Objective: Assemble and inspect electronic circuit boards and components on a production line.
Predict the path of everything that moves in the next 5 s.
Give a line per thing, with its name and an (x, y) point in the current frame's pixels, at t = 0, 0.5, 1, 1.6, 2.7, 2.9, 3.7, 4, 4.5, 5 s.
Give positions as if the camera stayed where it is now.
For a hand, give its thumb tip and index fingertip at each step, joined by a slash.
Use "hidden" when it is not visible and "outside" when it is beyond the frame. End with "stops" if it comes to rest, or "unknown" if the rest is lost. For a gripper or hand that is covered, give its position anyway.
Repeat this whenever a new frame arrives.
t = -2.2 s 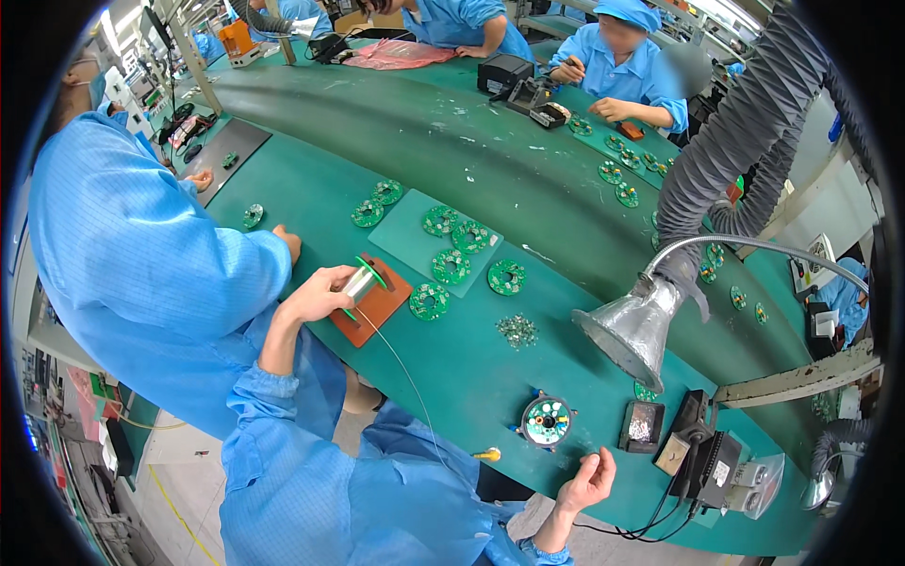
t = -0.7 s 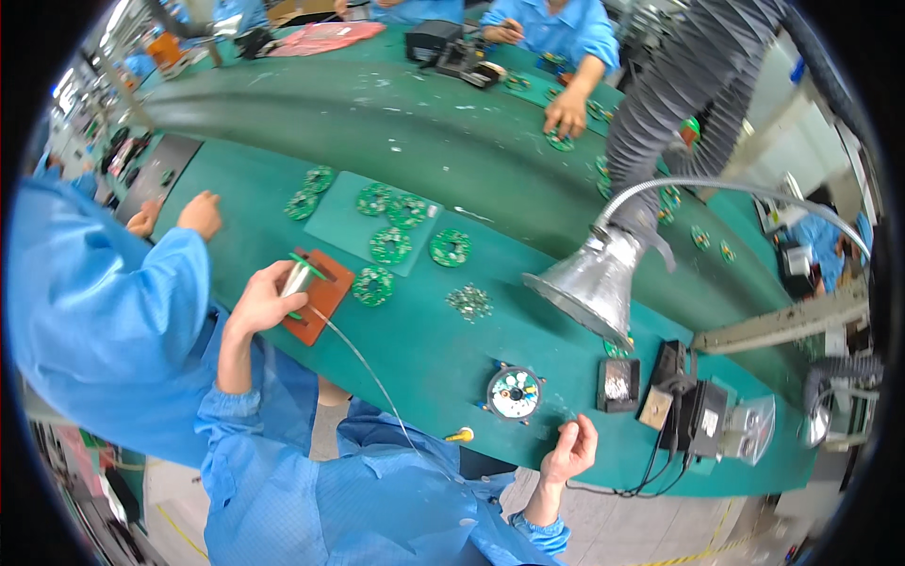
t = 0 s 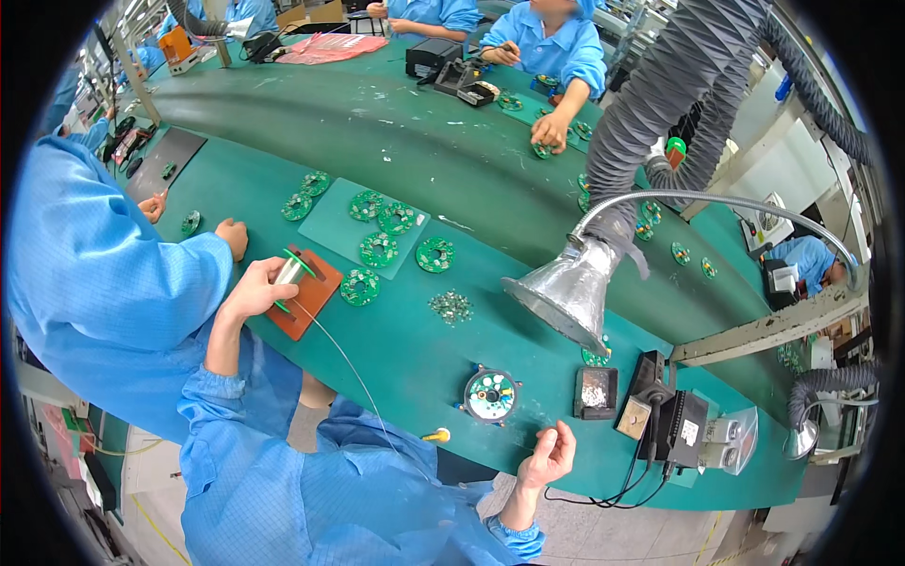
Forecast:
solder wire spool with green flanges: (290, 276) (287, 276) (285, 278) (278, 276) (274, 254) (274, 262) (284, 279) (291, 270) stops
left hand: (293, 292)/(293, 277) (290, 291)/(286, 282) (290, 293)/(284, 285) (279, 285)/(282, 277) (291, 254)/(279, 227) (299, 254)/(285, 233) (304, 266)/(283, 240) (311, 262)/(294, 239) stops
right hand: (551, 431)/(559, 421) (547, 431)/(555, 421) (546, 431)/(553, 421) (532, 426)/(541, 418) (528, 421)/(540, 414) (530, 424)/(540, 416) (548, 431)/(556, 422) (549, 431)/(556, 421) (552, 432)/(559, 421) (554, 436)/(560, 425)

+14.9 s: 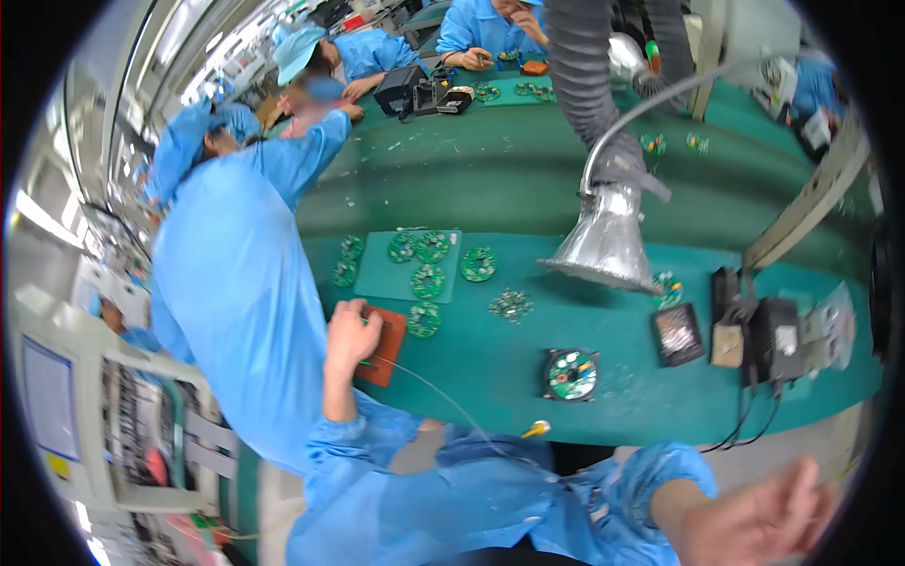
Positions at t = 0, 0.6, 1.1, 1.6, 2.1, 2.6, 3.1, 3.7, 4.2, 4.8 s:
left hand: (372, 314)/(361, 304) (379, 317)/(367, 305) (374, 309)/(361, 296) (378, 312)/(365, 299) (373, 306)/(348, 278) (279, 496)/(270, 402) (293, 392)/(301, 289) (267, 228)/(222, 143) (297, 334)/(290, 281) (309, 416)/(226, 371)

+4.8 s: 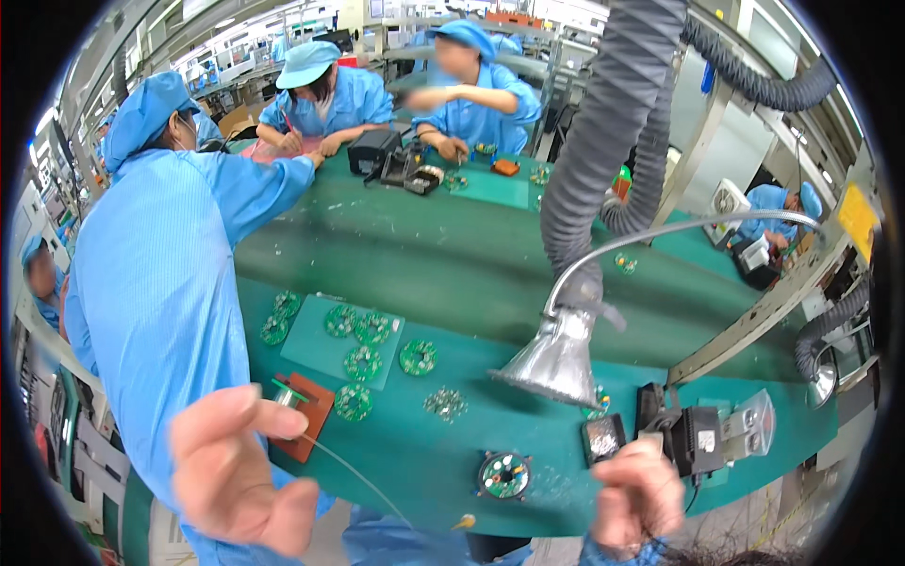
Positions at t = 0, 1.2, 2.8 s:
left hand: (310, 495)/(226, 434) (309, 326)/(292, 304) (399, 376)/(389, 345)
right hand: (600, 484)/(624, 456) (558, 495)/(562, 486) (546, 498)/(555, 484)

